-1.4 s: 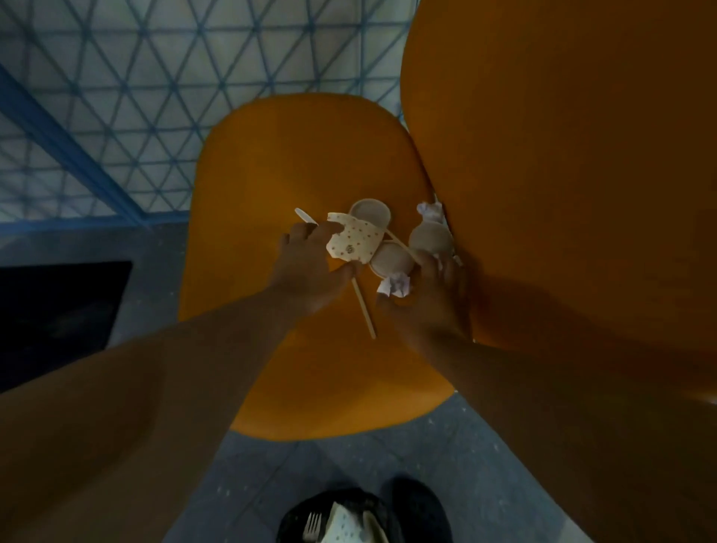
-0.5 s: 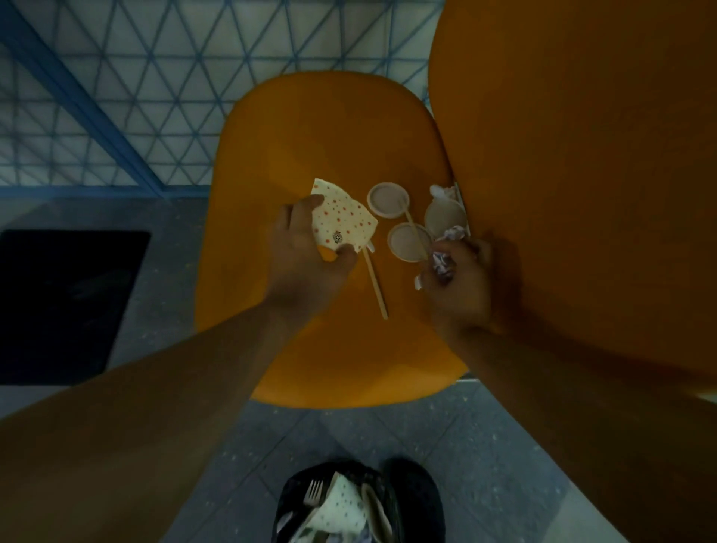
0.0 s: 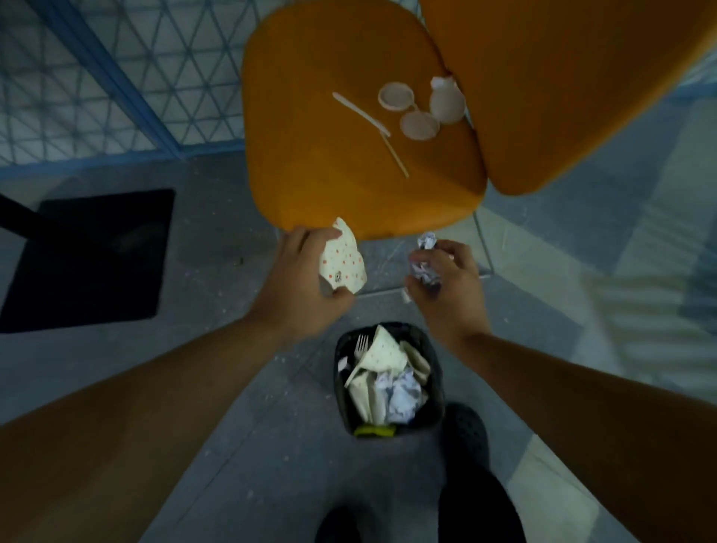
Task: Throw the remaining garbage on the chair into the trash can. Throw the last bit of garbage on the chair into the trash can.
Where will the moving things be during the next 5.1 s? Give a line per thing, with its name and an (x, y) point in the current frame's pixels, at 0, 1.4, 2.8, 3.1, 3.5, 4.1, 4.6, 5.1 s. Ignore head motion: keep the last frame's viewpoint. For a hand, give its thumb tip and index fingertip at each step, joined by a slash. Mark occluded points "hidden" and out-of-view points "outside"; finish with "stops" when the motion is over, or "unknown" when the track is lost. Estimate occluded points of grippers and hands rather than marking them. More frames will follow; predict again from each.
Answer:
flattened dotted paper cup: (343, 260) (385, 344) stops
crumpled white paper: (425, 266) (381, 382) stops
plastic lid with wooden stirrer: (395, 96) (395, 96) (395, 96) (405, 97) (398, 78) (343, 110) (362, 336) hidden
plastic lid with paper scrap: (447, 104) (447, 104) hidden (446, 123) (444, 110) (417, 133) (409, 347) (401, 385)
left hand: (354, 286)/(339, 233) (354, 333)/(350, 299) (413, 84)/(395, 62) (416, 105)/(392, 78) (400, 62)/(391, 58) (357, 115)/(346, 73) (362, 347)/(362, 323) (369, 364)/(375, 336)
right hand: (411, 279)/(411, 259) (375, 361)/(368, 343) (421, 93)/(431, 75) (423, 100)/(427, 80) (433, 84)/(429, 74) (403, 133)/(406, 104) (406, 356)/(401, 341) (400, 393)/(392, 378)

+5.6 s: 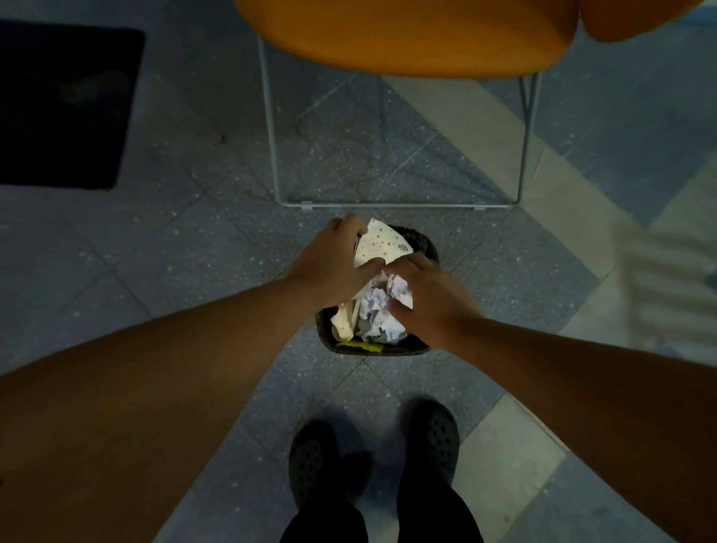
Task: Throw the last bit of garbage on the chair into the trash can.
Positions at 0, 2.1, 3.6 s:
small crumpled paper ball: hidden outside (379, 277)
white plastic knife: hidden outside (342, 234)
left hand: (383, 261)/(367, 231) outside (346, 226)/(344, 200)
right hand: (388, 297)/(386, 262) outside (382, 292)/(373, 258)

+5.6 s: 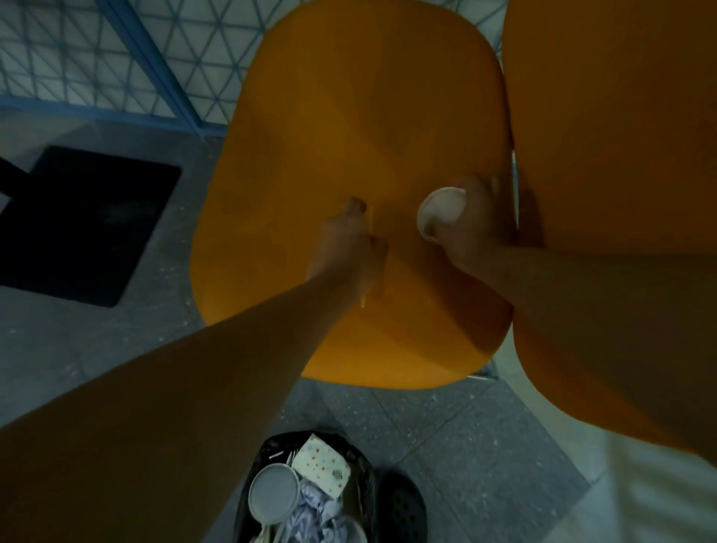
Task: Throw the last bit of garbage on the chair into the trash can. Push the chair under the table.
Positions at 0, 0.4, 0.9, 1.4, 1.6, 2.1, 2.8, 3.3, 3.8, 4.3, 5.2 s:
wooden stirrer: (369, 255) (292, 288) (208, 511) (277, 467) hidden hidden hidden hidden hidden hidden hidden
round plastic lid: (443, 214) (411, 246) (317, 526) (298, 536) (303, 536) (305, 530) stops
left hand: (373, 234)/(360, 202) (301, 288)/(286, 215) (211, 525)/(211, 499) (274, 483)/(279, 453) (267, 504)/(267, 469) outside/(237, 488) unknown
right hand: (429, 220)/(456, 179) (399, 252)/(429, 200) outside/(306, 502) outside/(275, 531) outside/(295, 514) outside/(284, 527) unknown

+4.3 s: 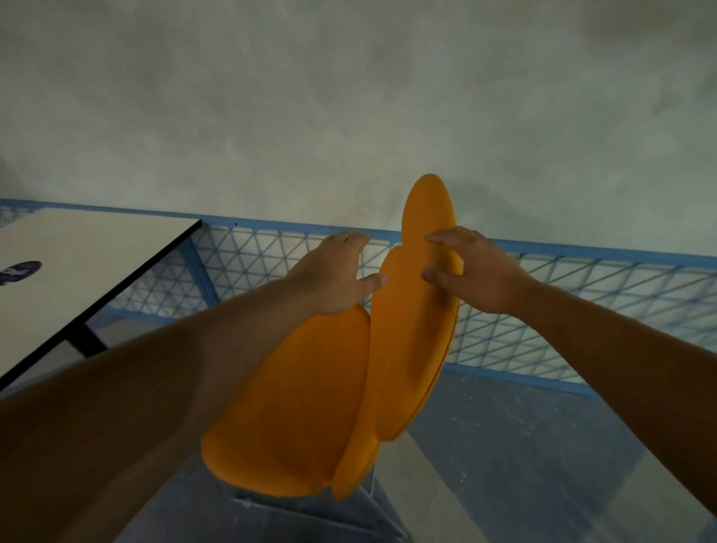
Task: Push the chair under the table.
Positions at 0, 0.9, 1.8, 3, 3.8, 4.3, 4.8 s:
orange chair: (356, 364) (356, 364) (356, 364) (330, 344) (251, 324) (206, 315) (176, 316)
left hand: (387, 275)/(366, 228) (406, 214)/(365, 200) (416, 237)/(375, 249) (428, 258)/(397, 268) (291, 244)/(256, 248) (223, 234)/(185, 239) (175, 231)/(133, 238)
right hand: (423, 268)/(426, 229) (394, 217)/(380, 194) (405, 227)/(380, 215) (428, 248)/(405, 227) (291, 234)/(284, 215) (224, 226)/(221, 209) (177, 223)/(176, 208)

